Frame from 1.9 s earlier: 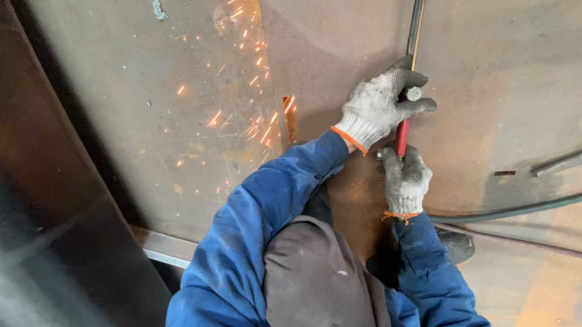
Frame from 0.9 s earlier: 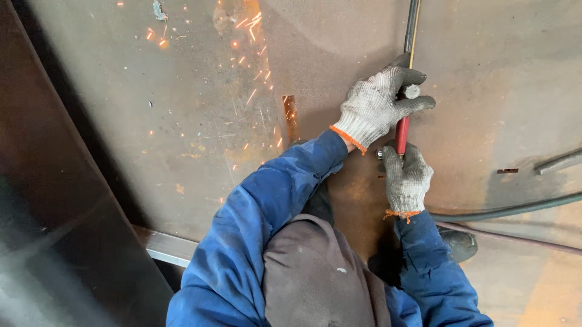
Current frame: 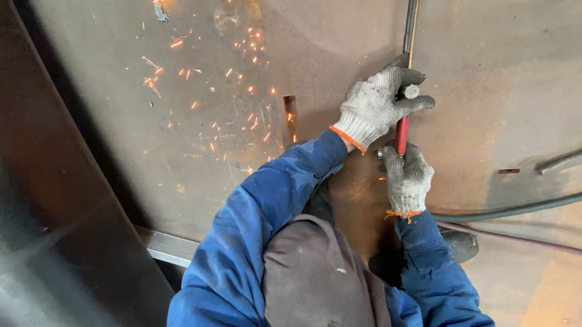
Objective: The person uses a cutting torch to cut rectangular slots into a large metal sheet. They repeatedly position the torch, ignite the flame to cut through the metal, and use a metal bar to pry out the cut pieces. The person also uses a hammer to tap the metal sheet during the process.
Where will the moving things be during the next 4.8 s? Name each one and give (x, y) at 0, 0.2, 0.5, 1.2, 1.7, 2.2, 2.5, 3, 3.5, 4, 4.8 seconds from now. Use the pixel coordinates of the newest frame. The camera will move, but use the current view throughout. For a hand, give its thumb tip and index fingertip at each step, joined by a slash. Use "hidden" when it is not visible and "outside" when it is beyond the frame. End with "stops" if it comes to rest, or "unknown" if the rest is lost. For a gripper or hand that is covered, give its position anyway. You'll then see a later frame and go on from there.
cutting torch with red handle: (408, 54) (409, 54) (415, 49) (365, 45) (352, 64) (340, 76) (342, 85) (340, 77) (344, 84) (346, 92) (343, 92)
metal chipping hammer: (577, 157) (577, 157) (577, 157) (577, 157) (581, 127) outside outside outside outside outside outside
left hand: (431, 104)/(416, 80) (431, 104)/(416, 81) (430, 107)/(430, 83) (403, 76)/(413, 67) (388, 86)/(399, 75) (378, 94)/(389, 82) (379, 98)/(390, 86) (378, 100)/(389, 88) (379, 103)/(389, 93) stops
right hand: (388, 150)/(392, 146) (388, 151)/(392, 146) (391, 151)/(396, 145) (530, 125)/(559, 122) (535, 141)/(534, 137) (463, 44)/(477, 28) (450, 31)/(458, 23) (483, 7)/(479, 14) (461, 34)/(463, 38) (453, 36)/(462, 40) (453, 23)/(468, 33)

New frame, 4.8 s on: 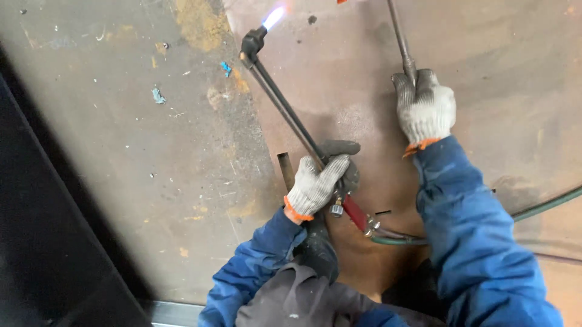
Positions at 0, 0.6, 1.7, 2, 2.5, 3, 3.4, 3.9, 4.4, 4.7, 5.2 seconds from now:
cutting torch with red handle: (311, 147) (308, 146) (398, 81) (404, 82) (397, 96) (391, 100) stops
metal chipping hammer: (398, 32) (395, 39) (452, 90) stops
left hand: (344, 156)/(352, 145) (342, 157)/(352, 147) (423, 99)/(420, 109) (420, 101)/(419, 104) (410, 156)/(413, 125) (401, 152)/(411, 128) (400, 149)/(410, 127) (400, 149)/(408, 129) stops
right hand: (399, 77)/(414, 84) (403, 88)/(418, 90) (408, 199)/(414, 178) (382, 198)/(385, 188) (379, 191)/(379, 189) (376, 190)/(381, 185) stops

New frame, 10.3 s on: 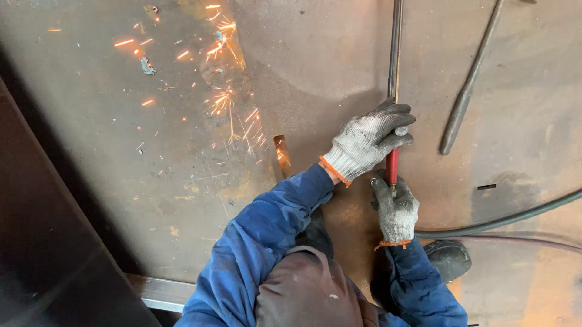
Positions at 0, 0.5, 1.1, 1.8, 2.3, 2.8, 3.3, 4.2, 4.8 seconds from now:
cutting torch with red handle: (394, 90) (395, 90) (396, 91) (394, 90) (393, 89) (398, 90) (374, 118) (370, 116) (370, 109)
metal chipping hammer: (474, 70) (474, 70) (474, 70) (474, 70) (474, 70) (474, 70) (488, 61) (433, 13) (441, 1)
left hand: (406, 141)/(411, 118) (407, 141)/(411, 119) (407, 141)/(412, 119) (406, 139)/(410, 117) (405, 139)/(410, 117) (411, 166)/(424, 147) (390, 196)/(407, 179) (388, 187)/(406, 169) (385, 182)/(403, 168)
right hand: (377, 182)/(381, 174) (377, 182)/(382, 174) (377, 182)/(382, 173) (376, 180)/(381, 173) (375, 179)/(381, 170) (402, 188)/(401, 180) (443, 108)/(444, 97) (420, 84)/(436, 59) (422, 77)/(436, 61)

